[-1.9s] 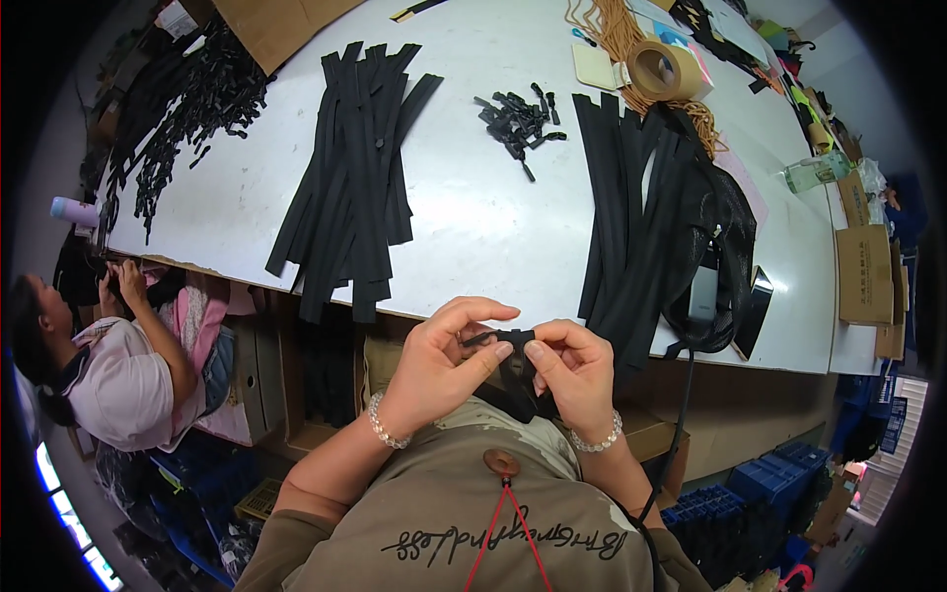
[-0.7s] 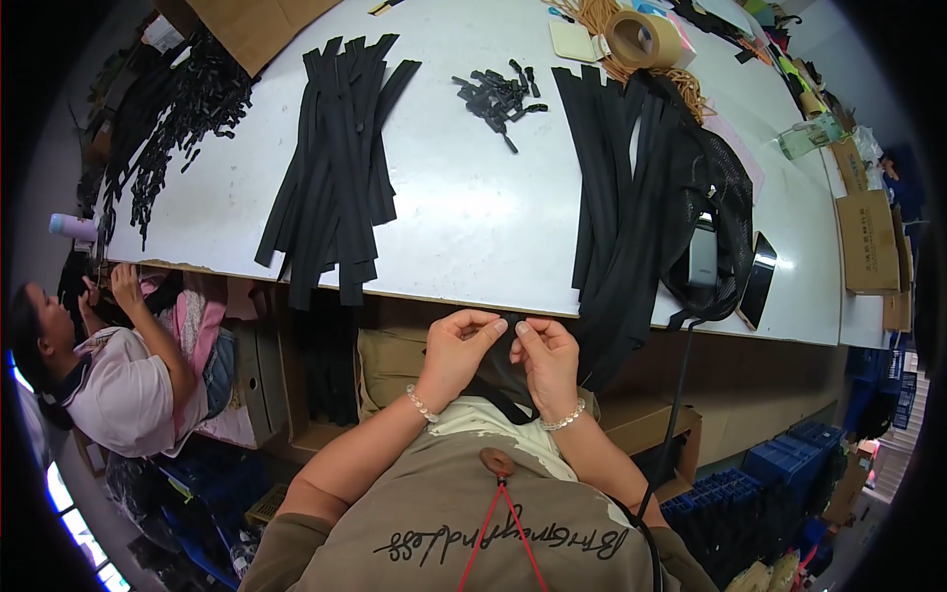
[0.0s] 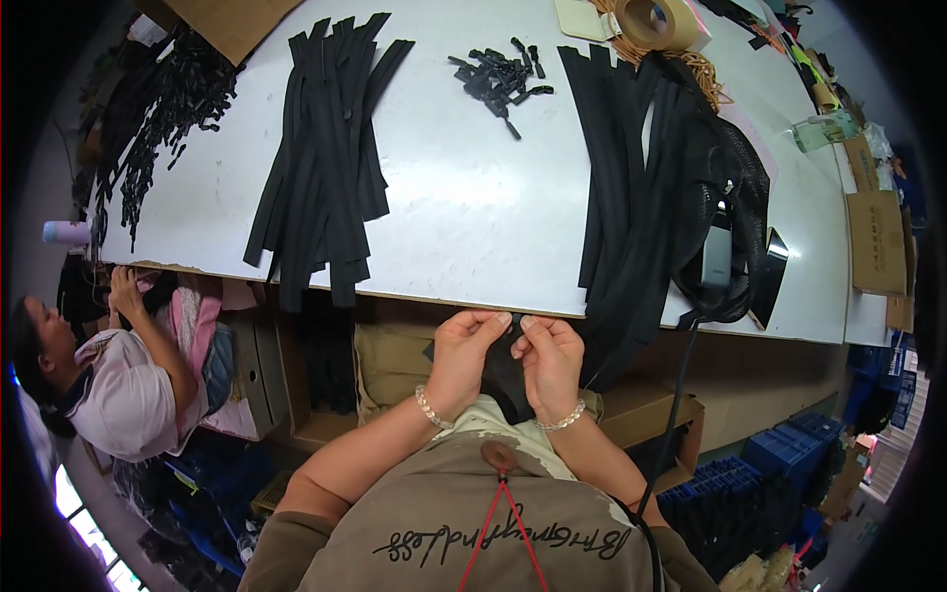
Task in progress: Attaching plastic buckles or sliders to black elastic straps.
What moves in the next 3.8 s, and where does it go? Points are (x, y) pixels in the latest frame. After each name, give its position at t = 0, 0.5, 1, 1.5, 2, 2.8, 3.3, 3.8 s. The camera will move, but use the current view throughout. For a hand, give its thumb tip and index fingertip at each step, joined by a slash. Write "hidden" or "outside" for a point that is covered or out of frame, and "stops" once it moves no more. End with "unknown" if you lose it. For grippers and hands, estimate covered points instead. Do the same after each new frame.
black zipper strap: (507, 385) (510, 385) (508, 382) (511, 384) (497, 382) (519, 349) (513, 362) (498, 339)
left hand: (505, 319)/(506, 317) (506, 337)/(505, 328) (504, 319)/(508, 319) (506, 328)/(509, 327) (517, 308)/(521, 306) (497, 257)/(484, 283) (494, 240)/(486, 267) (454, 223)/(462, 248)
right hand: (529, 320)/(529, 321) (530, 335)/(529, 327) (524, 322)/(522, 326) (530, 334)/(529, 335) (529, 330)/(506, 294) (498, 298)/(483, 291) (503, 295)/(484, 295) (510, 356)/(492, 354)

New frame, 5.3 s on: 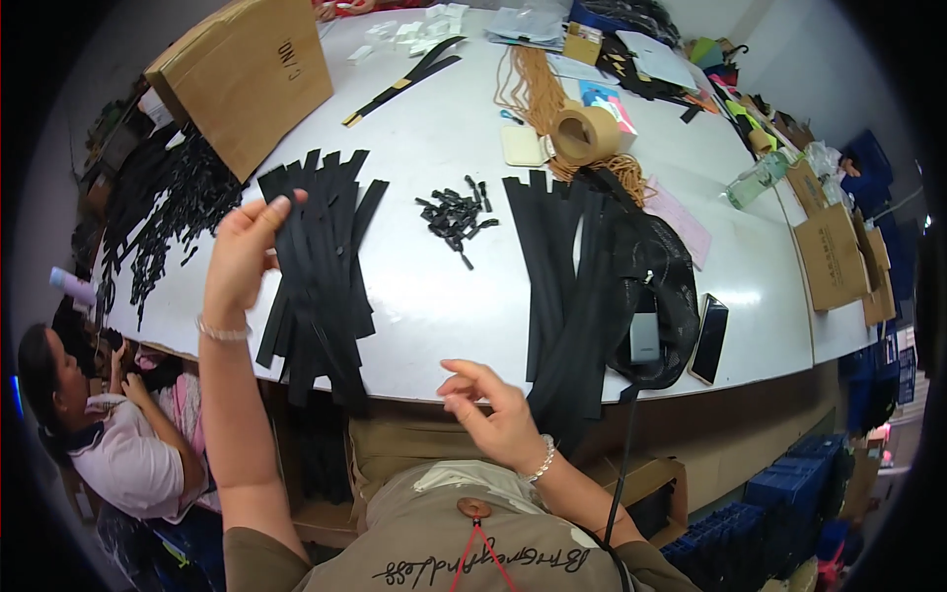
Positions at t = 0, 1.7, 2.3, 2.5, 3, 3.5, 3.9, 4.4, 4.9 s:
black zipper strap: hidden (528, 284) (454, 397) (454, 405) (451, 411) (490, 290) (553, 476) (500, 464) (489, 475)
black zipper slider: hidden (440, 262) hidden hidden hidden hidden hidden (440, 320) (426, 330)
left hand: (288, 199)/(305, 202) (420, 252)/(434, 247) (431, 320)/(439, 311) (437, 326)/(442, 319) (412, 307)/(418, 303) (332, 284)/(341, 279) (402, 309)/(403, 293) (441, 325)/(443, 311) (477, 387)/(481, 384)
right hand: (456, 403)/(449, 370) (549, 309)/(538, 307) (468, 397)/(459, 399) (469, 401)/(460, 403) (455, 442)/(446, 430) (600, 389)/(610, 378) (550, 397)/(542, 404) (500, 403)/(504, 409) (487, 404)/(489, 415)

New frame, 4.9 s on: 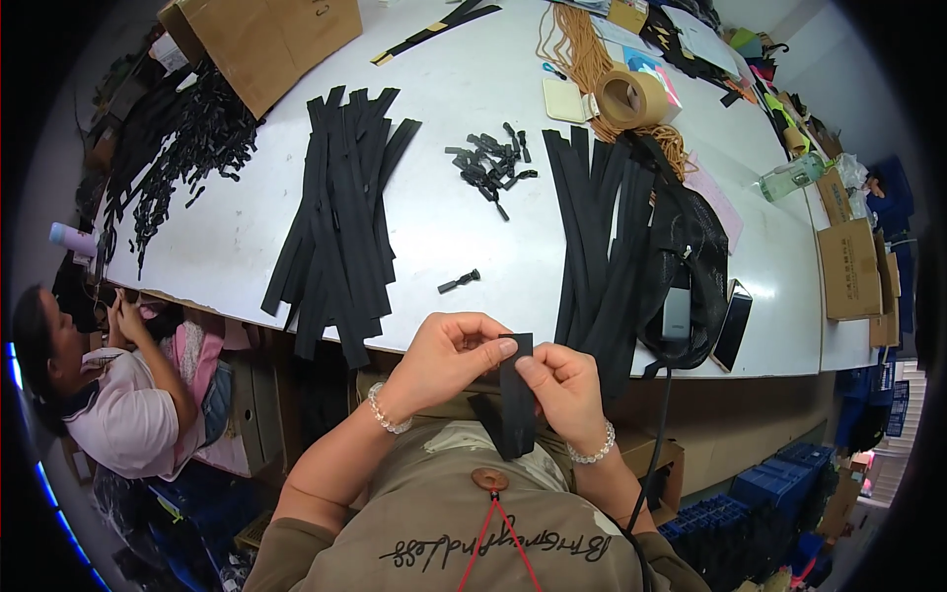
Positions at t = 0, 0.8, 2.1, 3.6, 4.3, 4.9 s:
black zipper strap: (515, 444) (502, 442) (516, 450) (509, 464) stops
black zipper slider: (460, 281) (460, 281) (503, 324) (506, 352) (504, 356) (498, 352)
left hand: (511, 348)/(515, 345) (491, 333)/(496, 343) (498, 331)/(512, 310) (494, 359)/(512, 340) stops
right hand: (520, 368)/(520, 379) (550, 335)/(535, 343) (519, 358)/(508, 356) (516, 367)/(510, 384) (514, 369)/(508, 389) (506, 365)/(500, 382)

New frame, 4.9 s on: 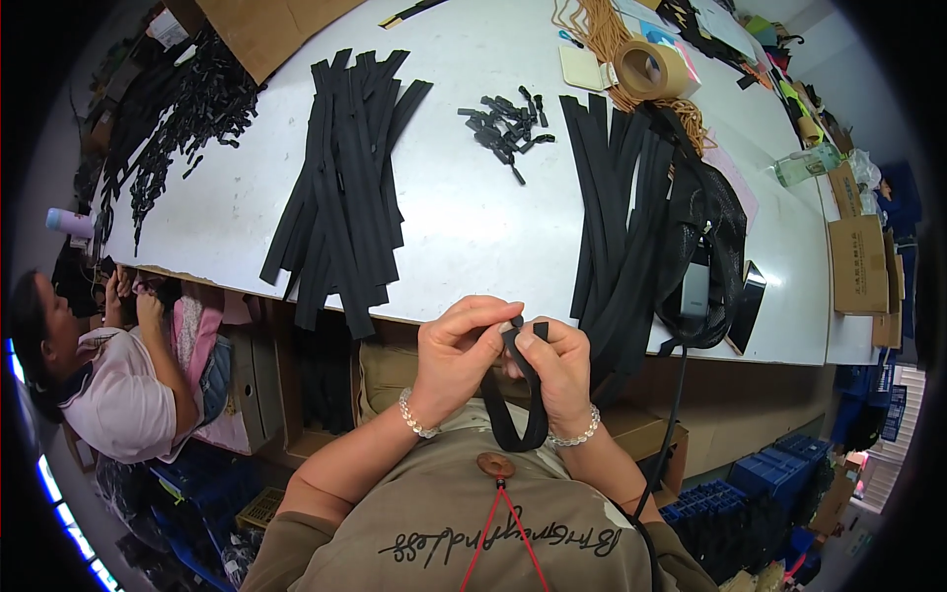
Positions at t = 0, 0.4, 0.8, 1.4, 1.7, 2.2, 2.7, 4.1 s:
black zipper strap: (519, 444) (520, 443) (518, 442) (507, 428) (510, 431) (496, 435) (500, 438) (487, 442)
black zipper slider: (516, 321) (519, 324) (517, 325) (510, 312) (511, 317) (510, 332) (498, 331) (501, 345)
left hand: (506, 329)/(522, 310) (504, 329)/(520, 311) (503, 333)/(519, 316) (502, 319)/(516, 303) (499, 319)/(516, 303) (501, 331)/(520, 325) (490, 329)/(509, 322) (491, 338)/(512, 337)
right hand: (522, 336)/(515, 354) (525, 337)/(518, 355) (525, 335)/(516, 353) (535, 326)/(515, 337) (532, 324)/(521, 332) (528, 340)/(522, 364) (514, 346)/(503, 360) unknown

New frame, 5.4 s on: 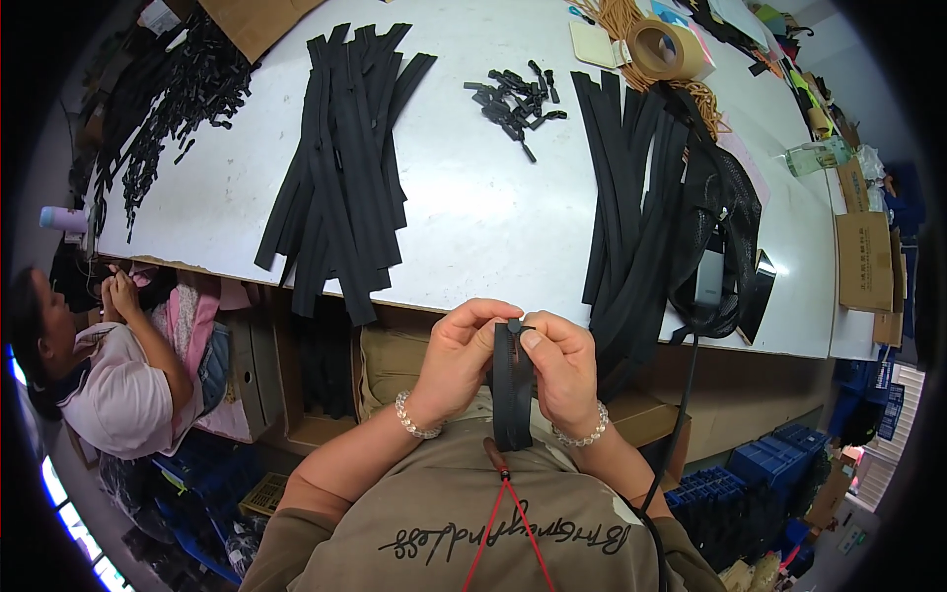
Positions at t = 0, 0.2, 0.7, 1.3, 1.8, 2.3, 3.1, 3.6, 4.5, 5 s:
black zipper strap: (512, 435) (509, 435) (524, 436) (512, 439) (520, 436) (527, 438) (526, 438) (532, 439) (527, 435) (514, 438)
left hand: (500, 320)/(515, 312) (500, 319)/(517, 314) (503, 327)/(518, 322) (503, 332)/(520, 326) (512, 335)/(525, 321) (501, 327)/(521, 315) (502, 338)/(516, 317) stops

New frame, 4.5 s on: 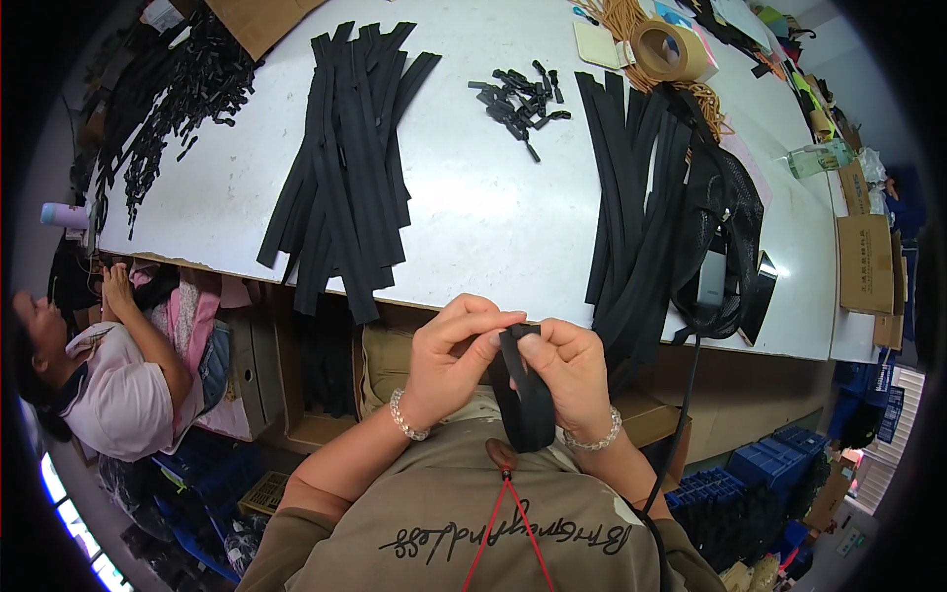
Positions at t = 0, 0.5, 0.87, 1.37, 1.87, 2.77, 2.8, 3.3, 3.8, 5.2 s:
black zipper strap: (530, 435) (517, 438) (516, 444) (512, 444) (516, 443) (509, 442) (509, 442) (508, 441) (508, 442) (518, 446)
black zipper slider: (516, 330) (520, 337) (522, 346) (515, 350) (515, 352) (509, 340) (511, 342) (512, 341) (512, 346) (521, 343)
left hand: (501, 338)/(518, 318) (507, 335)/(524, 327) (509, 341)/(526, 337) (504, 345)/(521, 341) (502, 346)/(517, 340) (500, 336)/(515, 328) (500, 337)/(516, 329) (500, 339)/(518, 333) (501, 338)/(516, 334) (511, 350)/(526, 335)
right hand: (528, 337)/(516, 352) (534, 338)/(535, 362) (536, 352)/(541, 370) (530, 355)/(535, 373) (527, 356)/(528, 374) (528, 345)/(526, 368) (527, 346)/(526, 370) (527, 353)/(531, 371) (524, 352)/(525, 372) (537, 363)/(536, 361)

